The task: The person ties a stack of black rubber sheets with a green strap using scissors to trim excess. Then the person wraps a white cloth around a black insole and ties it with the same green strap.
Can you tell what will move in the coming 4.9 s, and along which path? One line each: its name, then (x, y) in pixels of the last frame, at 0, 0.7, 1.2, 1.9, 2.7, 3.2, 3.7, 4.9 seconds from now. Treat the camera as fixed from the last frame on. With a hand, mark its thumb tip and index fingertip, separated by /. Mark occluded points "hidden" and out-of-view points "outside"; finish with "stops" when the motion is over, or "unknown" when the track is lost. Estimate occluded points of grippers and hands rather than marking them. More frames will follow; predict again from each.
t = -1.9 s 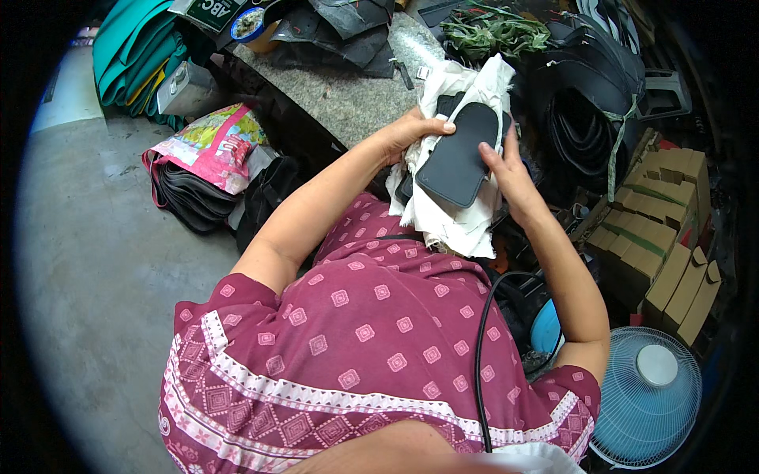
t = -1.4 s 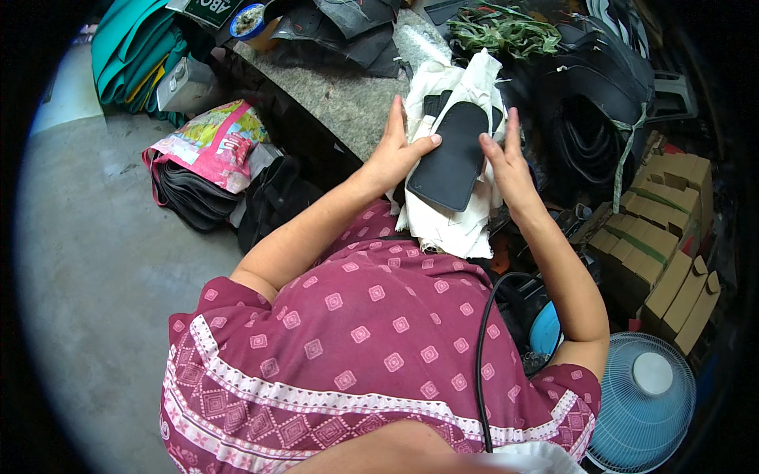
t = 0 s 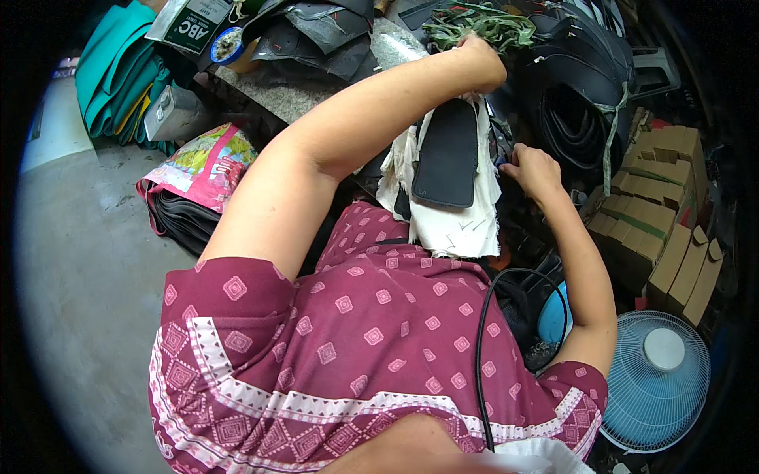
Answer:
tangled bundle of green straps: (482, 26) (481, 20) (487, 31) (475, 14) (462, 11) (463, 14) (464, 15) (440, 6)
left hand: (471, 89)/(476, 83) (496, 78)/(510, 70) outside (499, 63)/(498, 65) (491, 75)/(487, 69) (496, 90)/(483, 85) (490, 87)/(484, 79) (283, 55)/(282, 62)
right hand: (506, 163)/(518, 157) (520, 74)/(522, 76) (508, 97)/(507, 95) (511, 86)/(501, 92) (504, 80)/(498, 86) (504, 82)/(501, 88) (501, 90)/(493, 88) unknown

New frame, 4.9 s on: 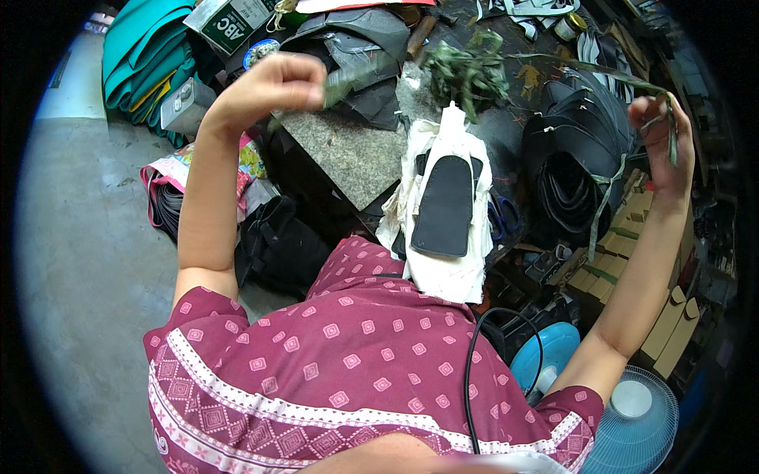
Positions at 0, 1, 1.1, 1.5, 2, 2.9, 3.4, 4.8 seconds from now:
tangled bundle of green straps: (466, 73) (477, 73) (470, 78) (519, 141) (543, 183) (542, 180) (524, 194) (529, 173)
left hand: (315, 91)/(312, 96) (470, 45)/(472, 50) (449, 38)/(456, 44) (388, 34)/(392, 44) (414, 43)/(409, 2) (513, 166)/(531, 145) (507, 145)/(530, 117) (516, 130)/(533, 109)
right hand: (670, 99)/(655, 102) (512, 110)/(523, 94) (522, 130)/(527, 128) (581, 196)/(572, 204) (594, 220)/(582, 204) (530, 203)/(571, 149) (553, 181)/(558, 187) (537, 171)/(557, 143)

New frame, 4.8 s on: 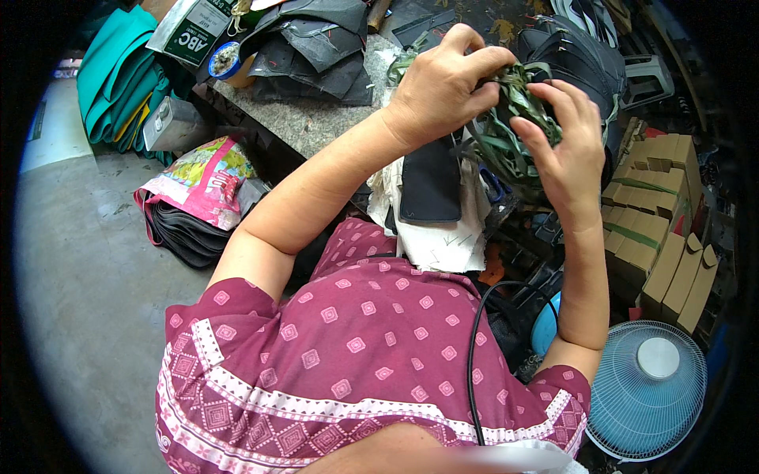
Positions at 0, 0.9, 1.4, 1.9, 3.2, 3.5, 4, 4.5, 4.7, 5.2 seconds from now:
tangled bundle of green straps: (512, 124) (503, 104) (490, 91) (502, 99) (483, 63) (467, 52) (476, 67) (458, 48) (463, 53) (438, 45)
length of green strap: hidden hidden hidden hidden (564, 91) (598, 102) (606, 128) (634, 173) (617, 161) (473, 131)
left hand: (490, 82)/(504, 57) (471, 76)/(506, 64) (434, 44)/(437, 30) (471, 83)/(494, 52) (480, 60)/(482, 42) outside (479, 59)/(493, 37) (423, 26)/outside (440, 31)/outside (393, 127)/(384, 125)
right hand: (520, 120)/(537, 88) (522, 106)/(523, 89) (562, 96)/(563, 94) (538, 78)/(534, 64) (595, 93)/(584, 76) (638, 131)/(632, 117) (656, 192)/(648, 172) (705, 287)/(692, 290) (678, 223)/(669, 206) (561, 188)/(563, 176)

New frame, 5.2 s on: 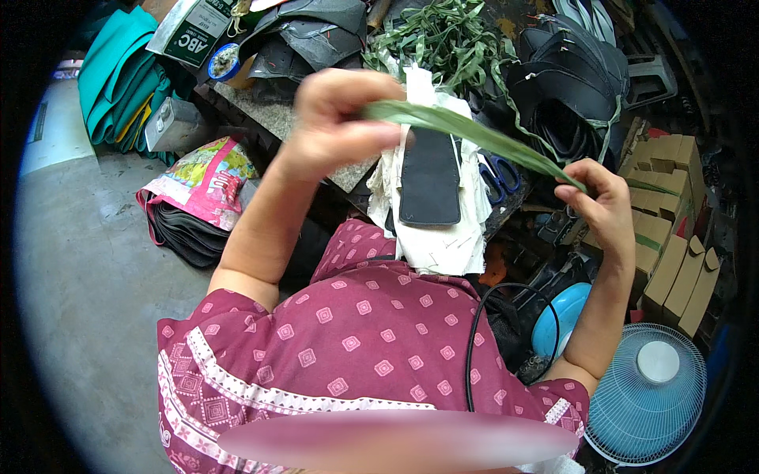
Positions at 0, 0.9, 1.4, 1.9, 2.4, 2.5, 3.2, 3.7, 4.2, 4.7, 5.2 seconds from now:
length of green strap: (474, 133) (477, 152) (250, 50) (101, 88) (105, 109) (102, 115) (100, 182) (116, 205) (376, 91) (459, 106) (457, 149)
blue-handled scissors: (498, 173) (498, 173) (498, 173) (491, 166) (521, 166) (525, 149) (494, 97) (479, 95) (476, 112) stops
left hand: (398, 128)/(388, 127) (483, 172)/(501, 127) (189, 81)/(200, 76) (58, 174)/(76, 174) (55, 198)/(86, 196) (53, 207)/(85, 203) (48, 230)/(67, 227) (45, 260)/(62, 243) (350, 86)/(348, 86) (305, 122)/(312, 125) (355, 126)/(355, 123)
right hand: (561, 189)/(563, 177) (495, 158)/(501, 148) (522, 158)/(528, 144) (498, 184)/(508, 168) (523, 188)/(535, 187) (531, 170)/(535, 169) (510, 88)/(503, 129) (472, 93)/(486, 117) (490, 104)/(491, 94) (641, 154)/(624, 155) (609, 196)/(612, 187)

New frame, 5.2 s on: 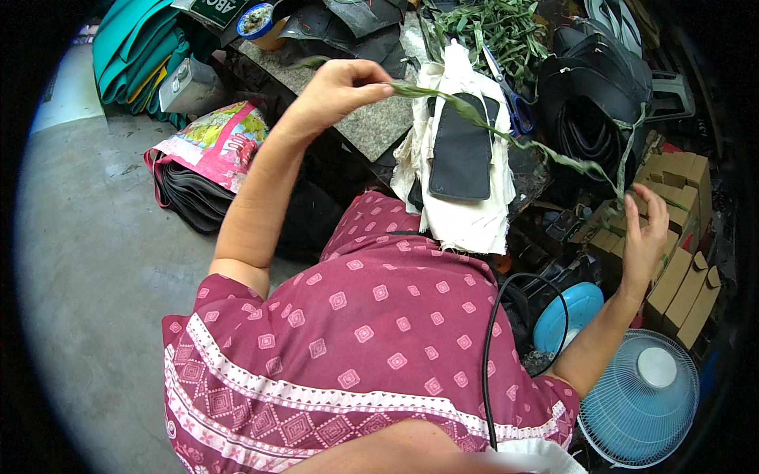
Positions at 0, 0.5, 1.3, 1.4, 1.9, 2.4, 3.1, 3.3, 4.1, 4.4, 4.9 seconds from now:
length of green strap: (492, 128) (501, 111) (575, 85) (587, 83) (592, 105) (579, 112) (564, 166) (587, 162) (443, 2) (435, 20) (431, 13)
blue-handled scissors: (509, 94) (509, 94) (509, 94) (509, 94) (509, 94) (509, 94) (509, 94) (509, 94) (509, 94) (517, 104) (582, 144)
left hand: (389, 92)/(388, 90) (485, 96)/(481, 70) outside/(405, 22) outside/(401, 5) outside outside outside outside (446, 14)/(445, 21) (448, 40)/(455, 31) (449, 30)/(444, 26)
right hand: (631, 197)/(634, 189) (515, 134)/(504, 129) (654, 173)/(645, 175) (647, 192)/(635, 190) (660, 212)/(649, 212) (650, 248)/(638, 238) (704, 224)/(691, 205) (716, 213)/(700, 176) (529, 120)/(527, 103) (518, 131)/(527, 120) (584, 170)/(562, 170)

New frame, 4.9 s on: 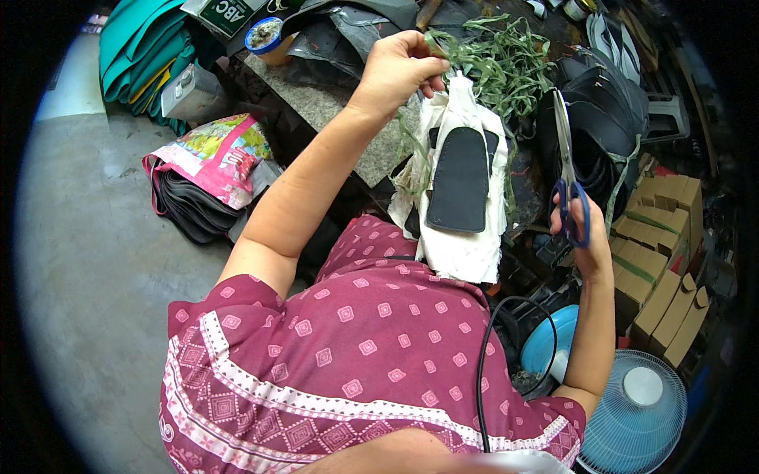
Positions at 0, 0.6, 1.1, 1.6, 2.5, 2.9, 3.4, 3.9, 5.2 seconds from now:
stack of black insoles and white cloth: (458, 181) (458, 181) (458, 181) (458, 181) (458, 181) (457, 179) (446, 182) (447, 181) (490, 198)
length of green strap: (434, 47) (453, 39) (252, 75) (443, 63) (522, 134) (507, 236) hidden hidden hidden
blue-handled scissors: (568, 175) (542, 161) (518, 164) (524, 172) (524, 172) (524, 172) (524, 172) (524, 172) hidden
left hand: (449, 64)/(445, 59) (451, 50)/(448, 47) (125, 11)/(120, 16) (411, 66)/(414, 53) (420, 90)/(415, 101) (448, 169)/(426, 146) (441, 172)/(424, 146) (435, 169)/(429, 146) (449, 160)/(442, 152)
right hand: (570, 199)/(549, 199) (532, 164)/(537, 182) (525, 183)/(529, 170) (523, 178)/(532, 144) (531, 130)/(537, 114) (470, 172)/(491, 147) (463, 175)/(482, 145) (462, 174)/(479, 145) (549, 205)/(514, 163)

